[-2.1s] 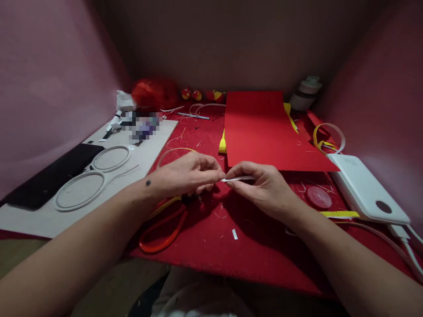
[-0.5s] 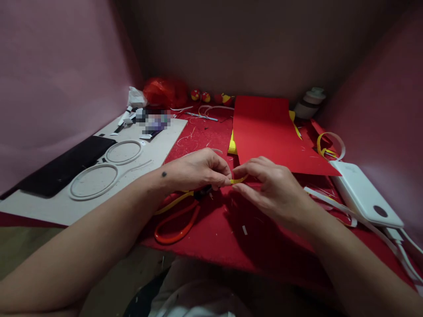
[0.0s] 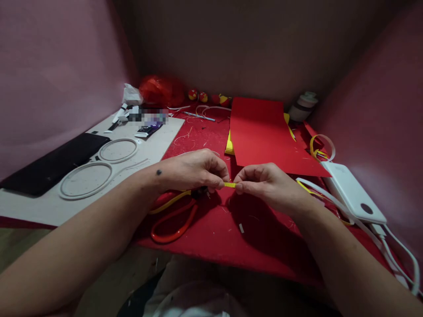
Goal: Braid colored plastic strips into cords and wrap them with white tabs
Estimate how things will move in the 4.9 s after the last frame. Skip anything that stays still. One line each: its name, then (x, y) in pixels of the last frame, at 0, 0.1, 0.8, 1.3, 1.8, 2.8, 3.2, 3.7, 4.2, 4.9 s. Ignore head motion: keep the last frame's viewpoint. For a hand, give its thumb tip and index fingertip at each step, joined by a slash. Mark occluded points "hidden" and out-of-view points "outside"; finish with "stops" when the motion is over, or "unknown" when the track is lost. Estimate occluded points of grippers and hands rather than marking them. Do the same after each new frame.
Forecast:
yellow paper strip with white backing: (231, 185) (231, 185) (234, 187) (234, 187) (234, 187) (238, 163) (230, 203) (228, 153) (231, 158) (238, 208)
left hand: (223, 186)/(227, 190) (223, 187)/(227, 191) (226, 188)/(225, 193) (230, 187)/(225, 193) (232, 187)/(226, 195) unknown
right hand: (237, 187)/(235, 191) (237, 187)/(236, 190) (241, 189)/(238, 185) (241, 189)/(240, 184) (236, 190)/(236, 190) (313, 187)/(306, 189) (266, 172)/(258, 164) (237, 153)/(243, 162) (238, 160)/(237, 160) (217, 158)/(224, 170)

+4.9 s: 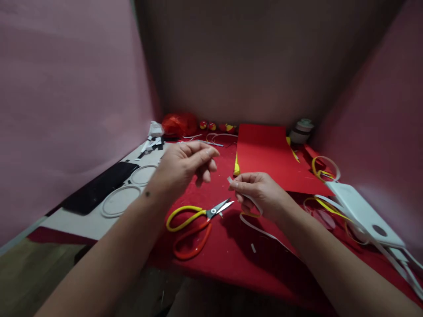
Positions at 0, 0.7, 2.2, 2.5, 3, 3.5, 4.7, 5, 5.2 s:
yellow paper strip with white backing: (250, 225) (248, 243) (214, 273) (208, 279) (210, 282) (211, 285) (208, 282) stops
thin white tape roll: (121, 201) hidden (124, 212) stops
left hand: (218, 152)/(218, 160) (164, 187)/(165, 186) (171, 201)/(173, 207) (172, 201)/(173, 206) (172, 200)/(174, 206) (168, 205)/(176, 204) (168, 214)/(178, 208) (170, 214)/(179, 207) (171, 214)/(178, 207)
right hand: (230, 181)/(235, 191) (202, 212)/(212, 225) (189, 200)/(182, 197) (177, 200)/(178, 203) (222, 183)/(219, 183) (200, 207)/(194, 212) (193, 204)/(192, 210) (187, 208)/(189, 213) (187, 207)/(192, 216)

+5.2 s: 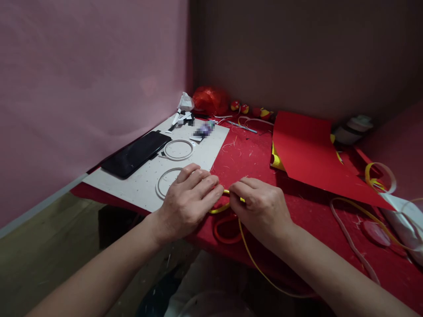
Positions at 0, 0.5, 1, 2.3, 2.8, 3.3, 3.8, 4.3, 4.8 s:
yellow paper strip with white backing: (259, 270) (259, 280) (273, 263) (266, 254) (264, 253) (263, 250) (262, 251) (262, 250) (265, 252)
thin white tape roll: (167, 182) (166, 184) (167, 182) hidden hidden hidden (177, 177) stops
left hand: (216, 194)/(223, 189) (215, 189)/(220, 188) (217, 181)/(217, 185) (228, 195)/(226, 200) (227, 197)/(224, 203) (226, 196)/(225, 201) (224, 193)/(219, 201) stops
right hand: (233, 190)/(235, 200) (241, 197)/(250, 205) (253, 190)/(244, 189) (232, 193)/(237, 200) (232, 194)/(234, 199) (233, 192)/(233, 196) (233, 195)/(232, 199) stops

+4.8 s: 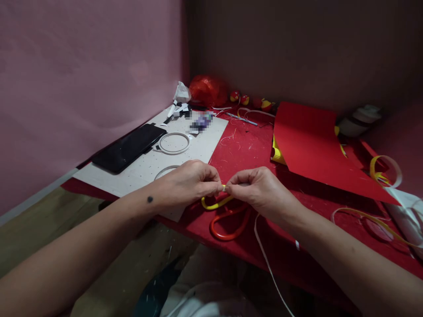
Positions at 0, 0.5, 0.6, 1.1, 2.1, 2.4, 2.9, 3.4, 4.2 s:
yellow paper strip with white backing: (262, 249) (258, 248) (257, 249) (260, 250) (260, 252) (253, 260) (247, 268) (247, 275) (249, 278)
scissors with red and yellow handles: (229, 209) (229, 209) (229, 209) (229, 209) (217, 247) (212, 263) (218, 245) (217, 244) (219, 248)
thin white tape roll: (169, 173) (172, 170) (172, 169) (175, 169) (183, 182) stops
left hand: (222, 187)/(216, 196) (222, 182)/(224, 180) (222, 184)/(225, 185) (221, 179)/(223, 177) unknown
right hand: (228, 191)/(225, 196) (228, 187)/(226, 191) (227, 187)/(226, 191) (229, 184)/(229, 190) (236, 182)/(240, 185) (237, 186)/(236, 189) (235, 189)/(237, 189) (235, 192)/(240, 192) (237, 193)/(243, 194)

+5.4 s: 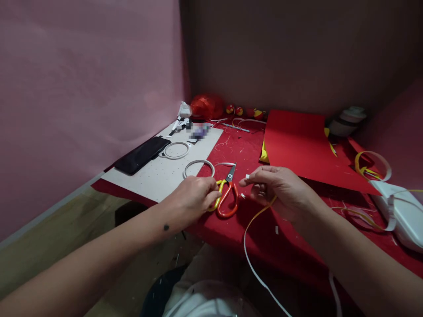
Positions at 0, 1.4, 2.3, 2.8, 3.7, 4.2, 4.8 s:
yellow paper strip with white backing: (245, 247) (255, 242) (275, 250) (269, 226) (264, 222) stops
scissors with red and yellow handles: (225, 188) (230, 198) stops
thin white tape roll: (199, 171) (172, 169) stops
left hand: (219, 190)/(215, 194) (177, 174)/(181, 172) (273, 177)/(265, 181) (277, 170)/(270, 175) (271, 173)/(268, 179) stops
right hand: (247, 179)/(251, 181) (251, 173)/(256, 178) (277, 182)/(279, 187) (276, 172)/(279, 176) (276, 173)/(281, 181) (274, 177)/(274, 183) (274, 175)/(280, 183)

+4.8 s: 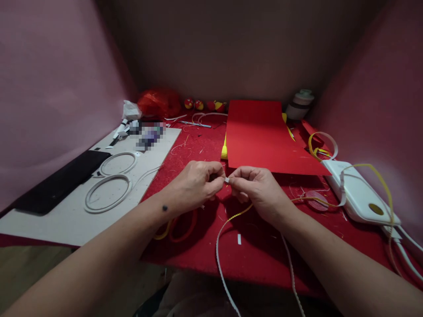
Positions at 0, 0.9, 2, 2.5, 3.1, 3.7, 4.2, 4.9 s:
yellow paper strip with white backing: (217, 242) (216, 244) (212, 244) (214, 252) (213, 256) (213, 258) (212, 254) (213, 252)
left hand: (223, 180)/(224, 187) (223, 180)/(219, 189) (227, 188)/(222, 191) (225, 187)/(222, 190) (227, 189)/(222, 193) (225, 186)/(222, 182) stops
right hand: (228, 180)/(235, 189) (226, 182)/(230, 189) (225, 187)/(230, 193) (224, 185)/(229, 192) (225, 190)/(231, 197) (226, 188)/(231, 195) (224, 186)/(233, 194) (222, 186)/(229, 196)

